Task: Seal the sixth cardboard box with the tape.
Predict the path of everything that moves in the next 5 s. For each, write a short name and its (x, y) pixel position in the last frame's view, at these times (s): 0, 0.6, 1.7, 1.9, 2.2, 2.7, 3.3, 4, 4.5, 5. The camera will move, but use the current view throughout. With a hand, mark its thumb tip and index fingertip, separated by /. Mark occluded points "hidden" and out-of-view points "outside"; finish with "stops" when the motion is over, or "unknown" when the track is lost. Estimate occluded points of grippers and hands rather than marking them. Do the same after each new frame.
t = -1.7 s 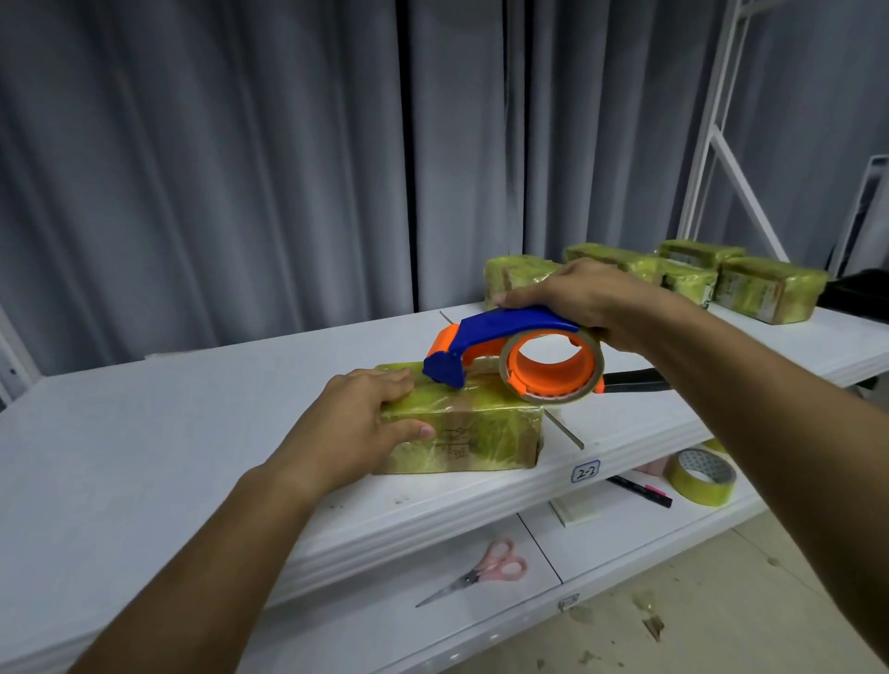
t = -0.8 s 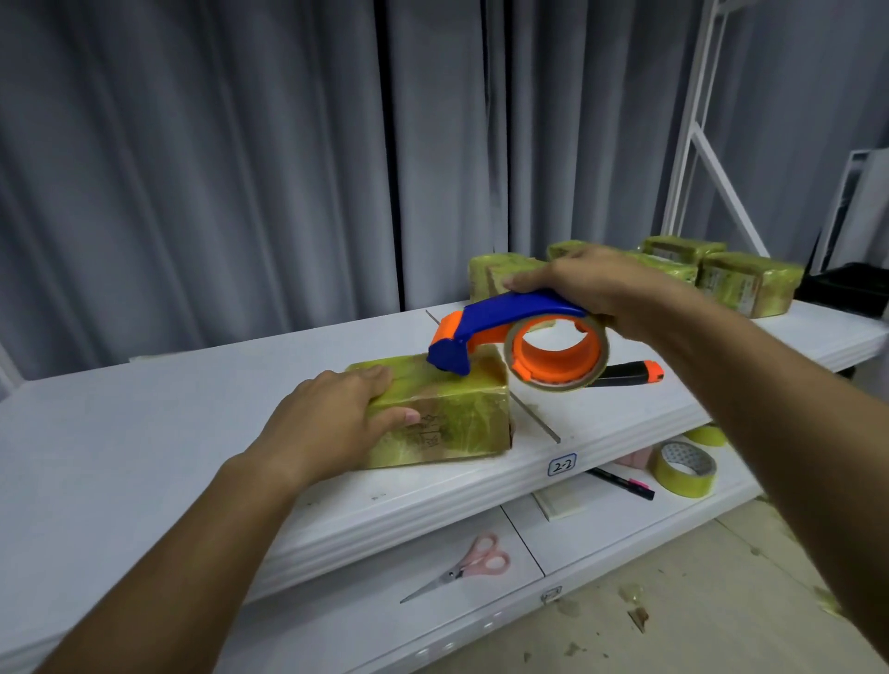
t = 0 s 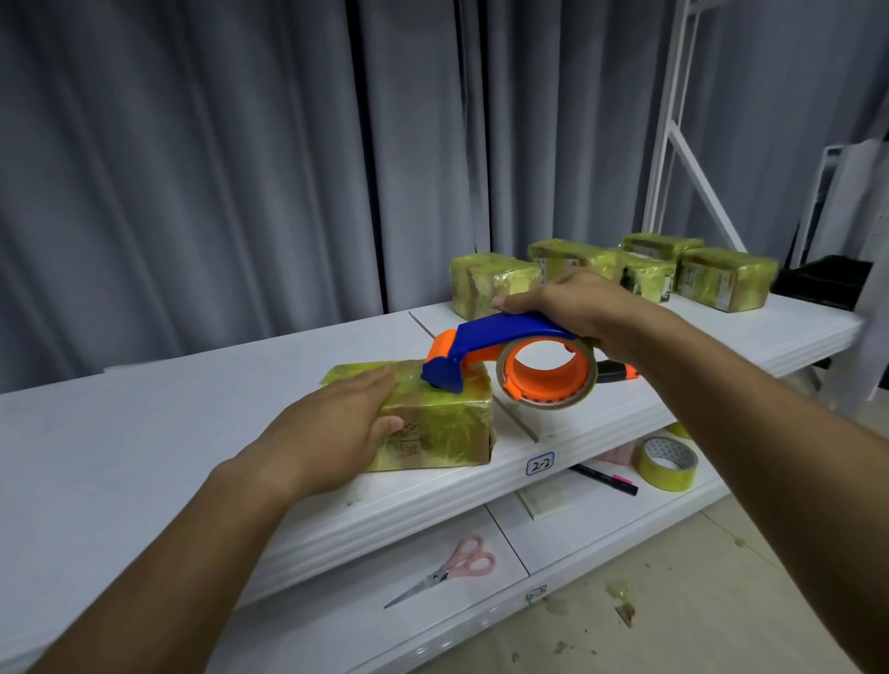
yellow-taped cardboard box: (410, 414) (409, 412) (407, 411) (407, 410) (409, 407) (407, 408) (374, 405) stops
blue and orange tape dispenser: (511, 354) (511, 356) (561, 341) (571, 342) (572, 348) (572, 353) (532, 358) (534, 358) (551, 355) (552, 358)
left hand: (398, 412)/(403, 369) (430, 414)/(430, 359) (425, 412)/(422, 356) (427, 412)/(426, 354) (446, 419)/(445, 357) (464, 409)/(446, 370) (421, 404)/(432, 359) (452, 401)/(444, 351) stops
right hand: (489, 297)/(522, 319) (489, 296)/(521, 320) (540, 284)/(566, 307) (554, 284)/(577, 311) (555, 289)/(581, 316) (555, 294)/(578, 323) (520, 299)/(540, 328) (521, 306)/(542, 331) (538, 305)/(555, 328) (546, 311)/(558, 338)

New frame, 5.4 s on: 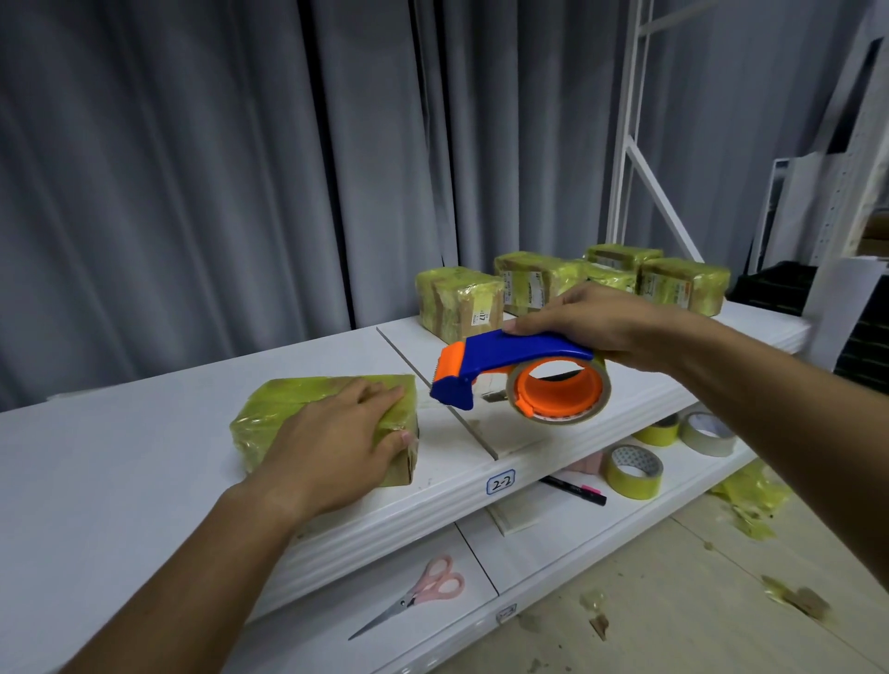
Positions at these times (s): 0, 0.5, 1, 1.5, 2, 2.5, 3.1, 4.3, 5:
yellow-taped cardboard box: (328, 429) (325, 431) (323, 430) (320, 432) (320, 433) (321, 431) (321, 433) (316, 427) (297, 437)
blue and orange tape dispenser: (521, 370) (492, 374) (483, 368) (477, 364) (478, 369) (470, 367) (492, 361) (422, 354) (370, 370)
left hand: (406, 422)/(402, 373) (406, 422)/(407, 370) (406, 424)/(410, 372) (407, 425)/(411, 375) (407, 425)/(408, 378) (403, 425)/(407, 374) (416, 392)/(400, 391) (318, 447)/(321, 388) (278, 398)/(296, 404)
right hand: (501, 326)/(526, 347) (447, 338)/(486, 333) (438, 334)/(468, 318) (425, 332)/(449, 312) (432, 333)/(458, 313) (430, 333)/(455, 319) (450, 319)/(477, 294) (375, 298)/(416, 307) (336, 317)/(366, 330)

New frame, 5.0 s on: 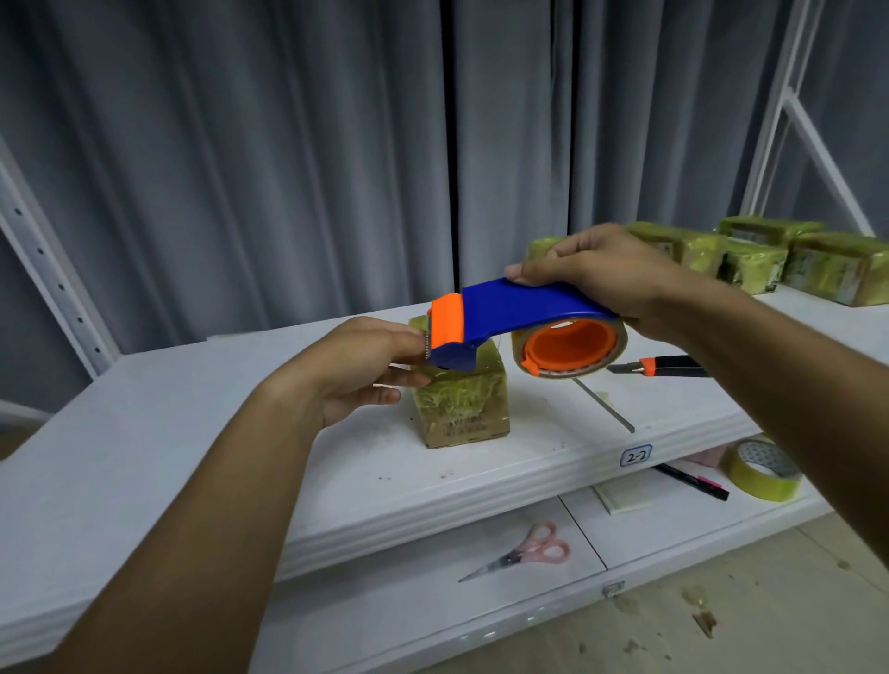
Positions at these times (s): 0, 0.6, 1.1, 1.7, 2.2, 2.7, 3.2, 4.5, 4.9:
yellow-taped cardboard box: (458, 385) (458, 385) (458, 385) (458, 385) (458, 385) (462, 377) (461, 375) (472, 371) (476, 369)
blue and orange tape dispenser: (528, 325) (523, 341) (536, 351) (578, 342) (583, 350) (586, 350) (578, 352) (576, 354) (618, 354)
left hand: (432, 346)/(446, 353) (411, 365)/(423, 372) (420, 369)/(426, 381) (397, 368)/(396, 383) (422, 369)/(403, 398) (434, 372)/(457, 362) (437, 386)/(445, 364) (479, 369)/(485, 355) (477, 374)/(479, 365)
right hand: (505, 268)/(522, 285) (506, 285)/(526, 312) (531, 296)/(539, 321) (567, 286)/(573, 311) (571, 299)/(576, 321) (566, 299)/(582, 323) (565, 303)/(574, 326) (562, 301)/(580, 326) (604, 299)/(617, 328)

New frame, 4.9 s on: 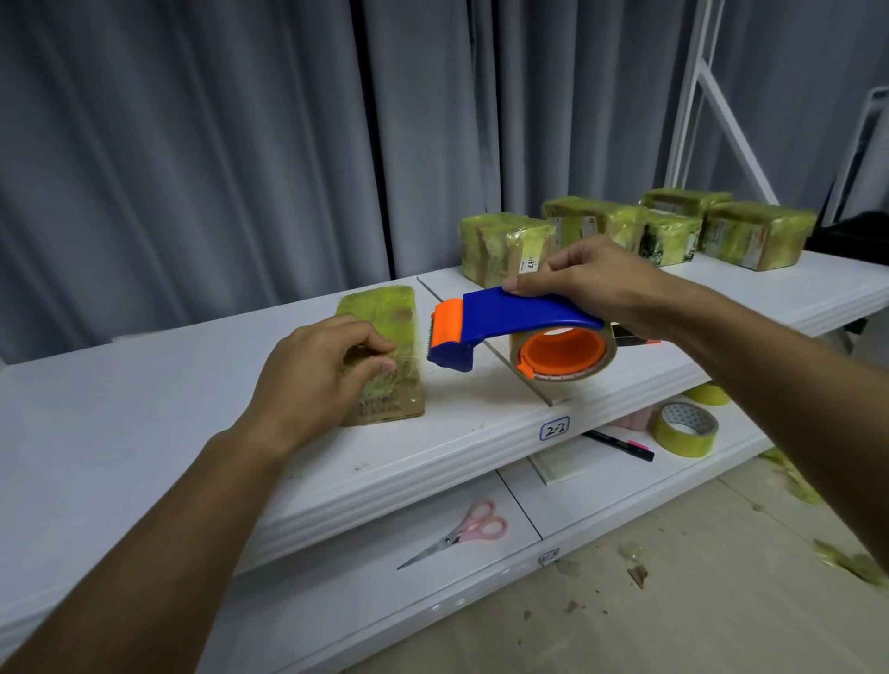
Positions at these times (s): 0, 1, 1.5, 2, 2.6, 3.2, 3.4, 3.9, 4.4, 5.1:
yellow-taped cardboard box: (381, 354) (380, 352) (396, 353) (386, 351) (370, 359) (403, 358) (401, 361) stops
blue and orange tape dispenser: (524, 329) (484, 330) (498, 345) (523, 334) (528, 327) (498, 336) (492, 332) (476, 321) (462, 321) (495, 328)
left hand: (388, 359)/(389, 350) (403, 357)/(411, 337) (388, 362)/(392, 338) (354, 356)/(383, 313) (401, 346)/(365, 345) (390, 340)/(415, 329) (374, 323)/(401, 312) (389, 330)/(408, 338) (369, 323)/(386, 339) (352, 325)/(357, 338)
right hand: (502, 274)/(525, 303) (451, 291)/(485, 284) (455, 303)/(499, 311) (477, 281)/(522, 296) (492, 267)/(529, 294) (473, 274)/(501, 303) (473, 273)/(503, 302) (470, 261)/(490, 291) (455, 260)/(485, 294) (492, 270)/(511, 303)

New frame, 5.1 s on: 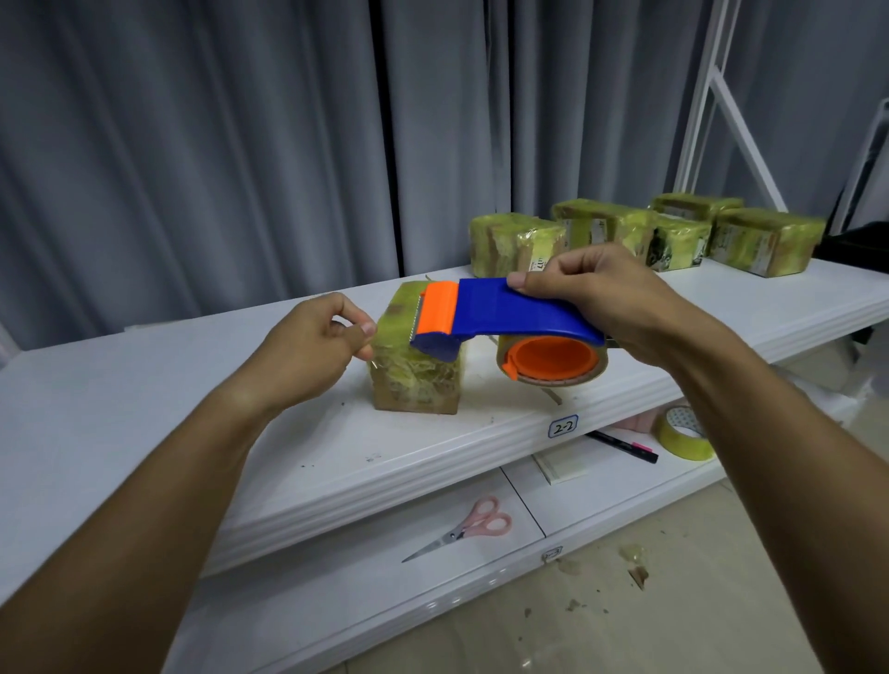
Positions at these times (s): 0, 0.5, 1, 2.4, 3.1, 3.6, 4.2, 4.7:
yellow-taped cardboard box: (417, 352) (417, 352) (417, 352) (427, 346) (442, 345) (445, 346) (452, 344) (443, 345)
blue and orange tape dispenser: (511, 325) (523, 335) (516, 342) (520, 346) (557, 346) (556, 349) (566, 348) (538, 346)
left hand: (368, 319)/(372, 332) (357, 324)/(362, 335) (368, 334)/(358, 341) (421, 353)/(427, 323) (422, 352)/(427, 334) (440, 356)/(426, 343) (446, 347)/(454, 325) (441, 348)/(452, 326)
right hand: (510, 268)/(527, 301) (521, 280)/(532, 310) (508, 291)/(523, 316) (516, 292)/(531, 326) (557, 301)/(562, 324) (554, 305)/(560, 329) (537, 301)/(570, 324) (500, 302)/(538, 300)

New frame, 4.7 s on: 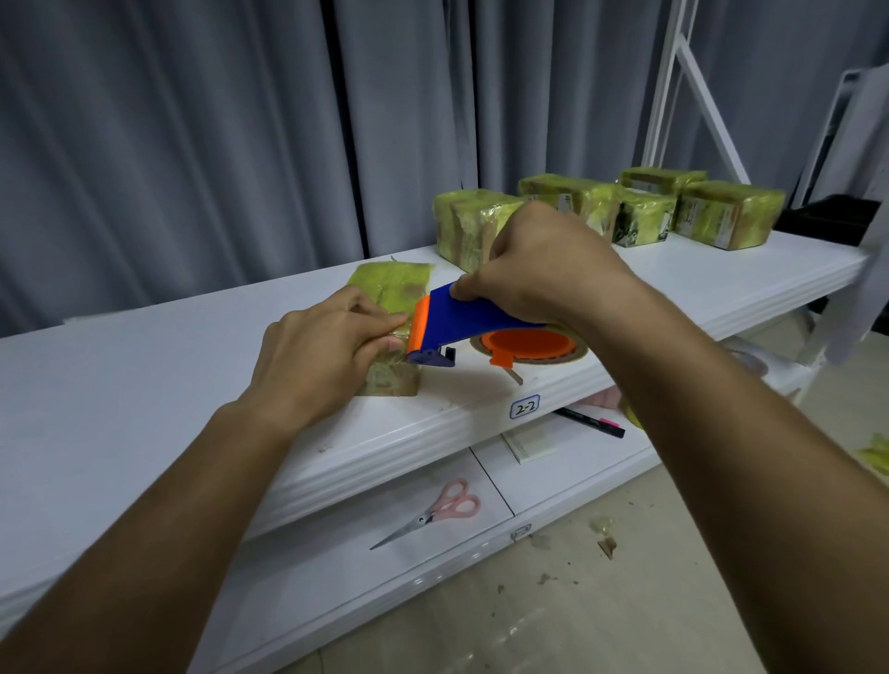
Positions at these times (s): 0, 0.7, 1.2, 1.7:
yellow-taped cardboard box: (385, 327) (387, 327) (385, 323) (299, 325)
blue and orange tape dispenser: (493, 325) (471, 331) (472, 320) (441, 330)
left hand: (395, 331)/(406, 307) (391, 334)/(402, 312) (411, 328)/(395, 318) (339, 315)/(311, 312)
right hand: (452, 280)/(493, 277) (453, 294)/(492, 295) (453, 284)/(490, 281) (425, 305)/(459, 319)

